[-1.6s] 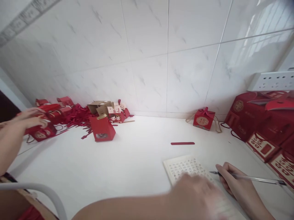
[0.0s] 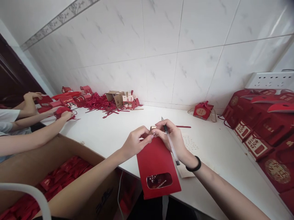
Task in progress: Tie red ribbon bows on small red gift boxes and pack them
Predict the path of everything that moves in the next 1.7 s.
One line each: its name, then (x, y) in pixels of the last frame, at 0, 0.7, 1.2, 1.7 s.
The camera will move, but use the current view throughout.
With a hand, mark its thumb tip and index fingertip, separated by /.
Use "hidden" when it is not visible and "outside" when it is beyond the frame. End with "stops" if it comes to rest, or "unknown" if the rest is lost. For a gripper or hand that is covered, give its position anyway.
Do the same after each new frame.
red gift box with window and gold tab: (157, 166) (152, 150) stops
left hand: (152, 135)/(149, 140) (148, 131)/(153, 130) stops
right hand: (154, 129)/(158, 127) (154, 134)/(155, 134) (154, 136)/(157, 135) (154, 134)/(162, 135)

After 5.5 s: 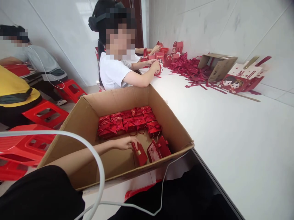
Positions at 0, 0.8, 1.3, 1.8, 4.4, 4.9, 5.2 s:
red gift box with cartoon couple and gold tab: (237, 79) (237, 79) (237, 79) (237, 79) (237, 79) (238, 73) (263, 82)

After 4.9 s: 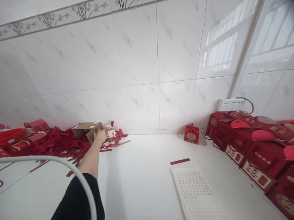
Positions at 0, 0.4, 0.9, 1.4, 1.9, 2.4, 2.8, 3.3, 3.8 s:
red gift box with cartoon couple and gold tab: (111, 137) (121, 147) outside outside outside outside outside outside outside
left hand: (106, 135)/(107, 132) (116, 140)/(116, 139) outside outside outside outside outside outside outside

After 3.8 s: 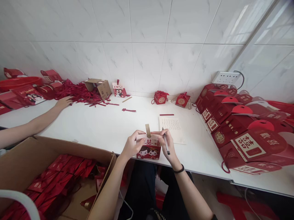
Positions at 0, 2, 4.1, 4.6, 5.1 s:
red gift box with cartoon couple and gold tab: (149, 149) hidden outside hidden hidden
clear pen with black cap: (166, 142) (175, 146) hidden (180, 149) (175, 157)
right hand: (158, 135)/(161, 136) (171, 145)/(171, 139) unknown

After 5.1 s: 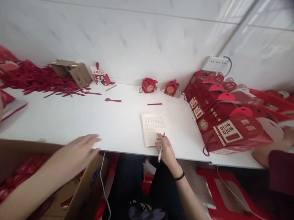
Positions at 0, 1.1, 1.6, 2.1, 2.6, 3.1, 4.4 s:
clear pen with black cap: (161, 148) (172, 131) (173, 130) (173, 131) (173, 134) (168, 139) (176, 131)
left hand: (109, 144)/(112, 140) (157, 115)/(157, 118) (156, 115)/(157, 118) (157, 116)/(157, 118) (155, 115)/(156, 117) (152, 114)/(153, 116) (148, 87)/(145, 78)
right hand: (159, 142)/(158, 136) (161, 126)/(166, 131) (163, 126)/(167, 131) (164, 126)/(168, 131) (163, 123)/(163, 129) (167, 130)/(165, 127) (175, 130)/(172, 127)

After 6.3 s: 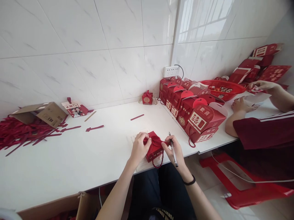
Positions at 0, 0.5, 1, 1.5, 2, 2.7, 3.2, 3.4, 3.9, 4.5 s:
clear pen with black cap: (173, 150) (179, 155) (156, 170) (153, 165) (174, 141) (169, 136) (169, 138) (169, 137) (170, 138) (171, 140)
right hand: (163, 142)/(166, 141) (166, 147)/(171, 148) (149, 161)/(149, 162) (148, 155)/(147, 161) (163, 135)/(166, 134) (155, 137)/(159, 134) (155, 141)/(158, 137) (157, 138)/(157, 135) (155, 134)/(159, 134) (162, 134)/(164, 134)

